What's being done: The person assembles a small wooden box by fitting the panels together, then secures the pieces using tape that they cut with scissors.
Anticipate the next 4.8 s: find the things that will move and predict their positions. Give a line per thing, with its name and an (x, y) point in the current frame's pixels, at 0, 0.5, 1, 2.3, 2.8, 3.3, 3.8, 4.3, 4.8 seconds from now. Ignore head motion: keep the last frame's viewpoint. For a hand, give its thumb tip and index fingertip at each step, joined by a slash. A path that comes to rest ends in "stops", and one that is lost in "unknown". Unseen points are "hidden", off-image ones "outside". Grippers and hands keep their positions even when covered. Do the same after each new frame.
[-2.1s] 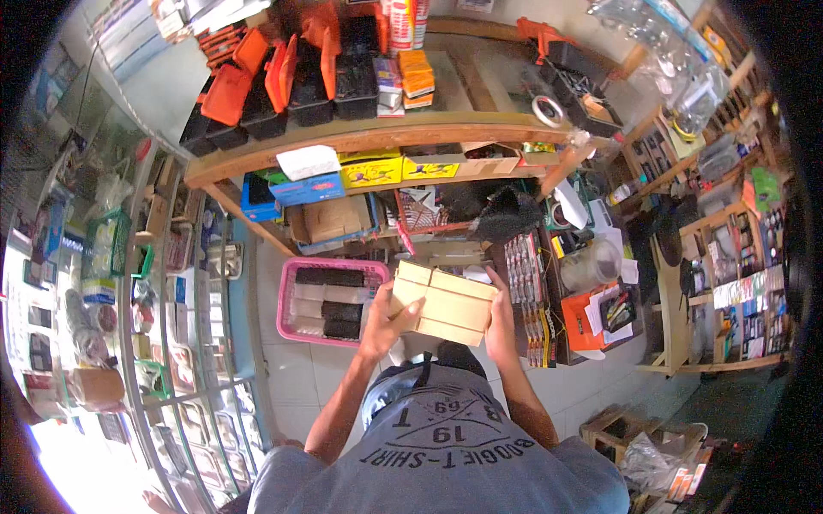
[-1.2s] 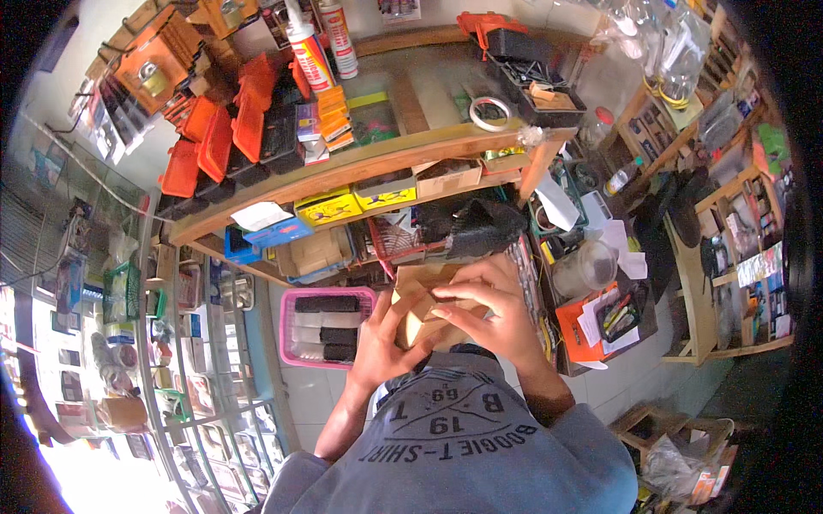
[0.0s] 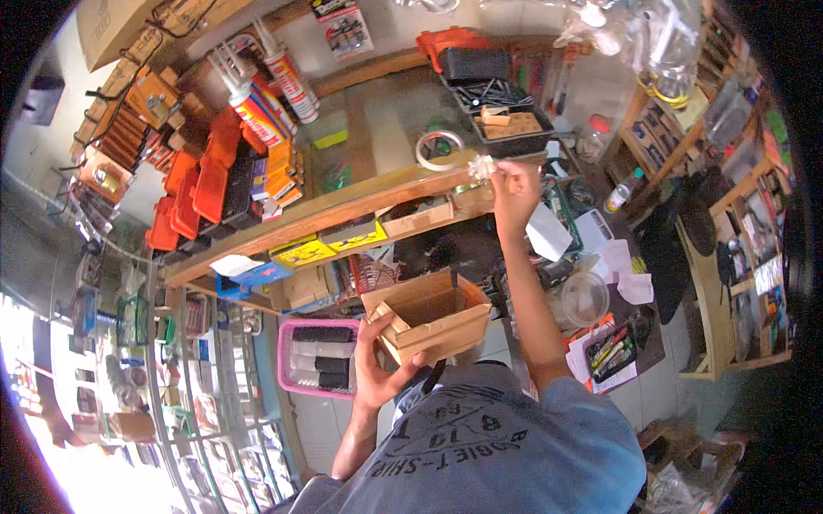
small brown cardboard box: (428, 319) (432, 327) (436, 319) (435, 346) (445, 357) (444, 351) (444, 345) (444, 356) (452, 365)
left hand: (419, 359)/(385, 315) (394, 334)/(357, 308) (398, 331)/(365, 308) (384, 345)/(360, 318) (390, 355)/(372, 325) (394, 353)/(370, 324) (395, 356)/(367, 332) (393, 356)/(369, 331) (398, 364)/(378, 340)
right hand: (492, 171)/(503, 166) (476, 269)/(470, 261) (477, 302)/(471, 298) (466, 333)/(457, 307) (488, 339)/(485, 330) (476, 340)/(479, 320) (484, 325)/(479, 316) (487, 349)/(475, 326) (502, 351)/(488, 342)

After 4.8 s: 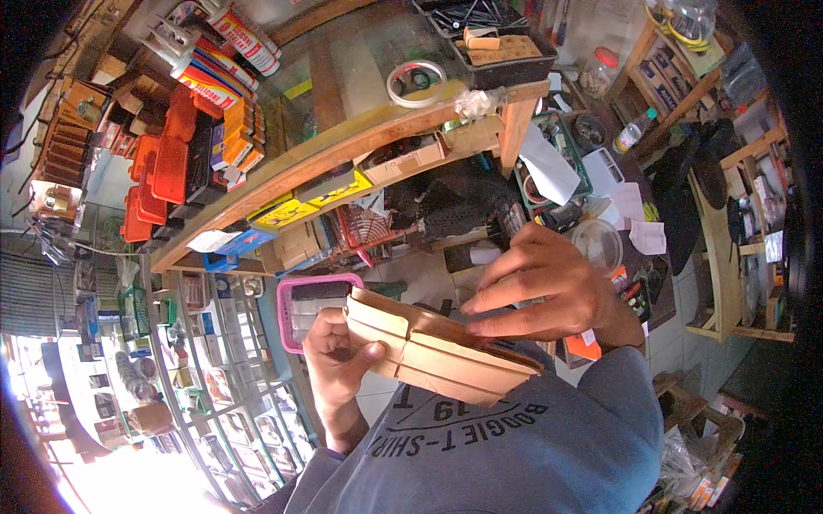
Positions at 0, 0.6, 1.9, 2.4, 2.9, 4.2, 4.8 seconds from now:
small brown cardboard box: (440, 350) (440, 350) (400, 285) (389, 278) (398, 285) (366, 225) (338, 238)
left hand: (381, 344)/(357, 317) (385, 356)/(356, 326) (410, 362)/(423, 346) (406, 350)/(415, 332) (361, 301)/(355, 289) (328, 259)/(332, 235) (324, 259)/(343, 230)
right hand: (500, 337)/(481, 329) (498, 341)/(487, 336) (471, 284)/(479, 279) (460, 266)/(463, 262) (547, 152)/(549, 149) (420, 305)/(415, 297) (406, 313)/(398, 322)

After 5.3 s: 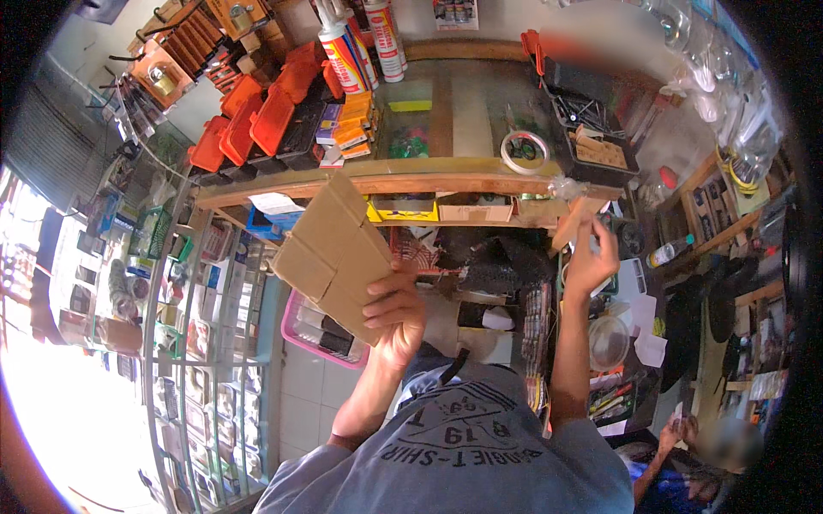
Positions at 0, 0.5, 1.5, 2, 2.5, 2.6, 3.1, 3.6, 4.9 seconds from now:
small brown cardboard box: (334, 257) (343, 262) (425, 315) (414, 325) (407, 340) (406, 341) (401, 340) (405, 390) (412, 402)
left hand: (383, 272)/(390, 262) (388, 275)/(394, 263) (399, 367)/(392, 370) (379, 352)/(359, 285) (388, 324)/(384, 326) (389, 327)/(382, 332) (392, 315)/(386, 323) (404, 346)/(414, 343) (413, 360)/(427, 357)
right hand: (588, 222)/(592, 218) (571, 201)/(576, 197) (498, 284)/(473, 285) (442, 319)/(443, 313) (434, 341)/(432, 319) (435, 343)/(432, 321) (425, 327)/(416, 284) (435, 343)/(399, 338) (429, 359)/(386, 353)

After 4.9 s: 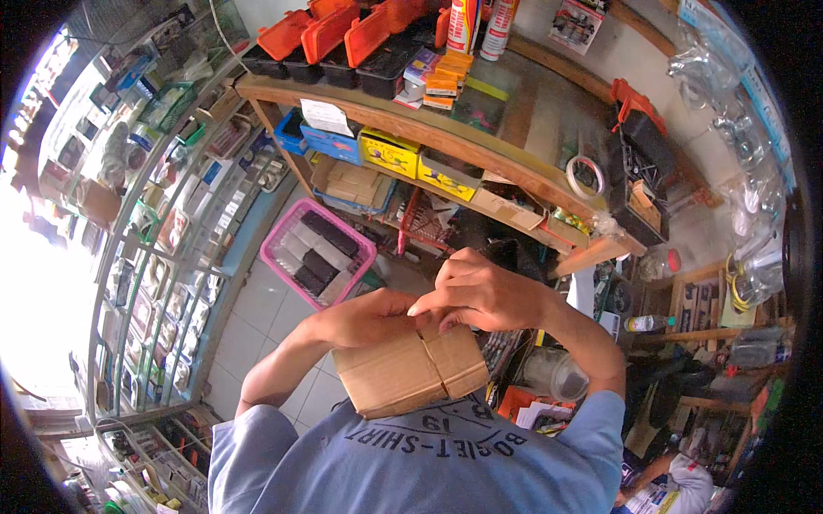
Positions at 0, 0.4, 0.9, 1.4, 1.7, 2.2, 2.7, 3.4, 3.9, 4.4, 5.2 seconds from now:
small brown cardboard box: (411, 366) (404, 367) (390, 360) (378, 359) (369, 354) (336, 330) (298, 294) (263, 260) (250, 256) (236, 251) (279, 248)
left hand: (425, 324)/(435, 326) (413, 325)/(426, 323) (394, 317)/(402, 316) (382, 308)/(399, 307) (375, 302)/(388, 305) (332, 285)/(346, 284) (292, 239)/(303, 239) (276, 208)/(293, 212) (265, 213)/(280, 201) (257, 213)/(265, 207) (278, 197)/(289, 202)
right hand: (443, 328)/(412, 307) (439, 319)/(416, 316) (418, 312)/(389, 309) (405, 313)/(370, 304) (393, 306)/(358, 293) (354, 269)/(347, 261) (328, 213)/(311, 208) (316, 191)/(309, 146) (307, 214)/(247, 177) (290, 188)/(231, 111) (324, 188)/(363, 83)

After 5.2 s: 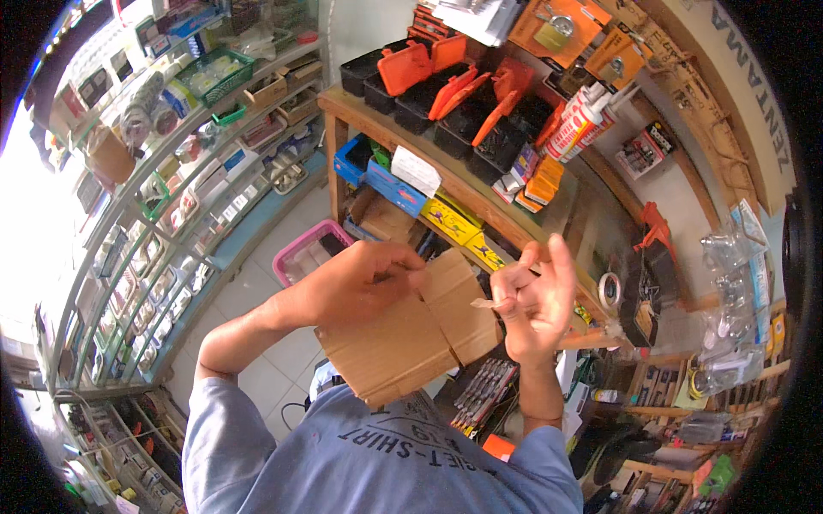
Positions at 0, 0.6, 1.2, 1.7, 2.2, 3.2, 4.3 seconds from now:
small brown cardboard box: (409, 330) (435, 308) (438, 314) (464, 305) (504, 316) (502, 294) (505, 295)
left hand: (423, 284)/(418, 284) (422, 258)/(424, 265) (429, 266)/(431, 271) (450, 255)/(454, 261) (481, 258)/(485, 264) (473, 280)/(471, 227) (472, 308)/(485, 246)
right hand: (493, 304)/(553, 231) (598, 331)/(626, 340) (609, 324)/(630, 348) (606, 334)/(618, 349) (616, 340)/(624, 357) (549, 322)/(546, 304) (518, 327)/(528, 318)

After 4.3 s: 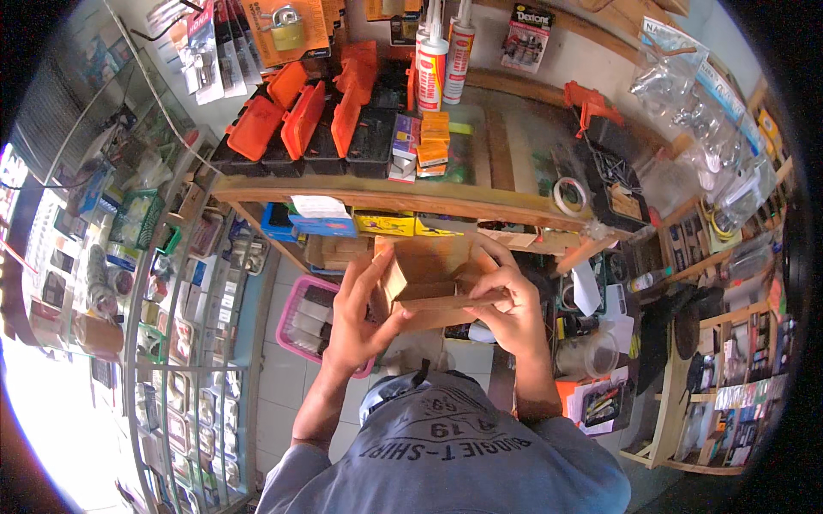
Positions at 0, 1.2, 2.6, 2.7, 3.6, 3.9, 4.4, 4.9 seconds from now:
small brown cardboard box: (435, 283) (407, 303) (475, 291) (486, 298) (486, 263) (478, 264) (468, 289) (481, 306)
left hand: (413, 311)/(388, 250) (401, 331)/(394, 291) (453, 306)/(452, 306) (465, 313)/(463, 311) (473, 266)/(474, 257) (470, 271)/(467, 262) (461, 295)/(459, 280) (470, 311)/(472, 312)
right hand: (463, 306)/(471, 292) (431, 281)/(440, 264) (481, 290)/(512, 254) (488, 295)/(518, 257) (484, 319)/(528, 220) (468, 309)/(514, 224) (461, 331)/(489, 254) (466, 347)/(501, 276)

